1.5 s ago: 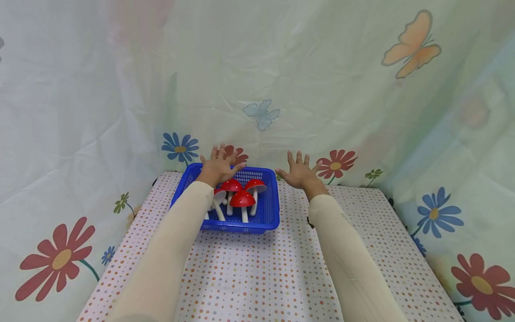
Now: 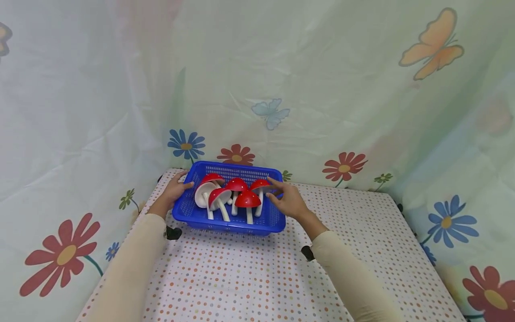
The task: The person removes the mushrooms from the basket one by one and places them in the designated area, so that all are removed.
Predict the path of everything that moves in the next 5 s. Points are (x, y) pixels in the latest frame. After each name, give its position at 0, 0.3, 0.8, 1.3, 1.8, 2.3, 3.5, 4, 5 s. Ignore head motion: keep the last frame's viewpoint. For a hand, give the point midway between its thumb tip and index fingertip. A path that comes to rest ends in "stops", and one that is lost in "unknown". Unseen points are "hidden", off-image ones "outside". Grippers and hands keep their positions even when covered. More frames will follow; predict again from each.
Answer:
red-capped toy mushroom with white stem: (248, 203) (248, 203) (248, 203) (247, 202) (247, 203) (247, 202) (250, 198) (255, 195) (280, 175)
right hand: (278, 187) (272, 194) (265, 206) (267, 206) (267, 207) (266, 206) (269, 197) (272, 192) (300, 173)

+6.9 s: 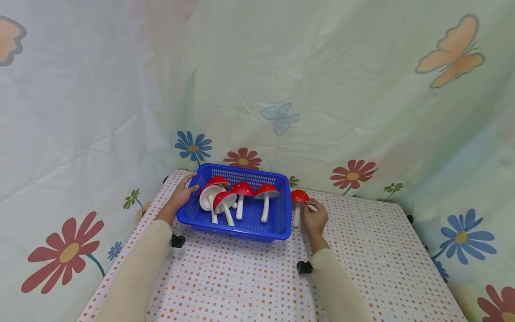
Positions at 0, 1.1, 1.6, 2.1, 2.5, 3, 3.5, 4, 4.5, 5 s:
red-capped toy mushroom with white stem: (267, 195) (265, 195) (264, 192) (264, 192) (263, 193) (264, 192) (265, 189) (269, 178) (283, 174) (302, 175)
right hand: (317, 203) (281, 187) (277, 192) (277, 192) (277, 192) (278, 191) (279, 186) (288, 175) (305, 171) (325, 172)

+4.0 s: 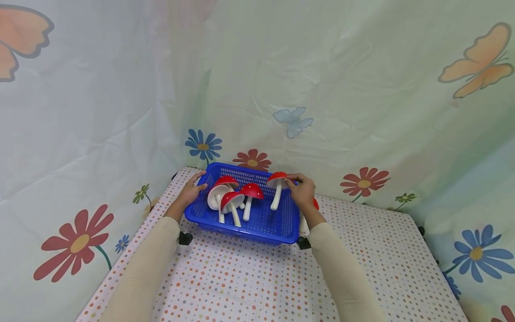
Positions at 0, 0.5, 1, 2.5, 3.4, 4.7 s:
red-capped toy mushroom with white stem: (279, 182) (294, 178) (312, 179) (334, 209) (331, 209) (341, 218)
right hand: (297, 178) (316, 175) (335, 178) (356, 208) (353, 210) (372, 212)

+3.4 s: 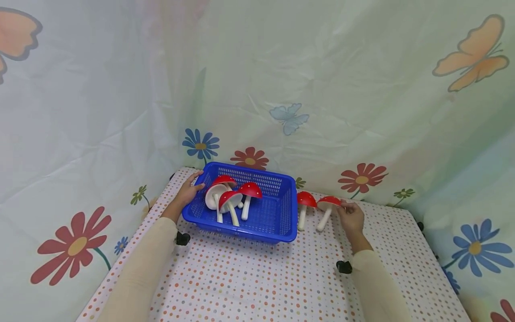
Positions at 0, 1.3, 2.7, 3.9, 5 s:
red-capped toy mushroom with white stem: (329, 207) (340, 216) stops
right hand: (351, 207) (370, 208) (268, 194) (265, 191) (264, 192)

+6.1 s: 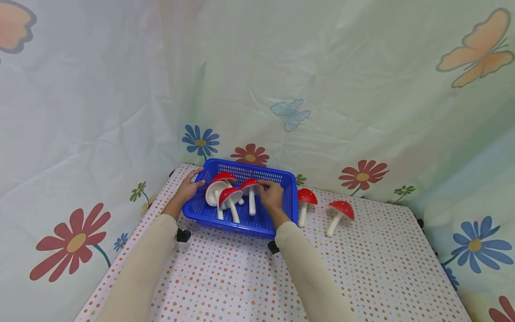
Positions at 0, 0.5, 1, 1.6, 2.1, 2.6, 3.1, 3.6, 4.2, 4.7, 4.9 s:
red-capped toy mushroom with white stem: (251, 188) (256, 182) (279, 176) (314, 179) (361, 195) (376, 217) (369, 219) (367, 222) (374, 231) stops
right hand: (270, 182) (278, 175) (304, 171) (342, 175) (391, 197) (405, 218) (393, 219) (389, 226) (392, 231) (392, 226) (369, 213)

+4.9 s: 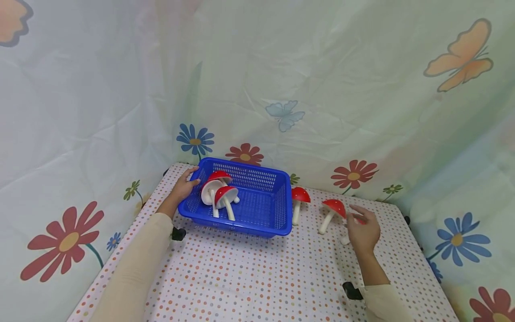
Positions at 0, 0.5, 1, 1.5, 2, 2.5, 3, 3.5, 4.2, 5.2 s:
red-capped toy mushroom with white stem: (227, 198) (227, 198) (227, 198) (226, 197) (224, 197) (225, 197) (226, 194) (239, 181) (288, 175) (311, 215)
right hand: (360, 210) (272, 194) (235, 197) (236, 198) (235, 199) (235, 198) (238, 194) (255, 180) (310, 177) (333, 215)

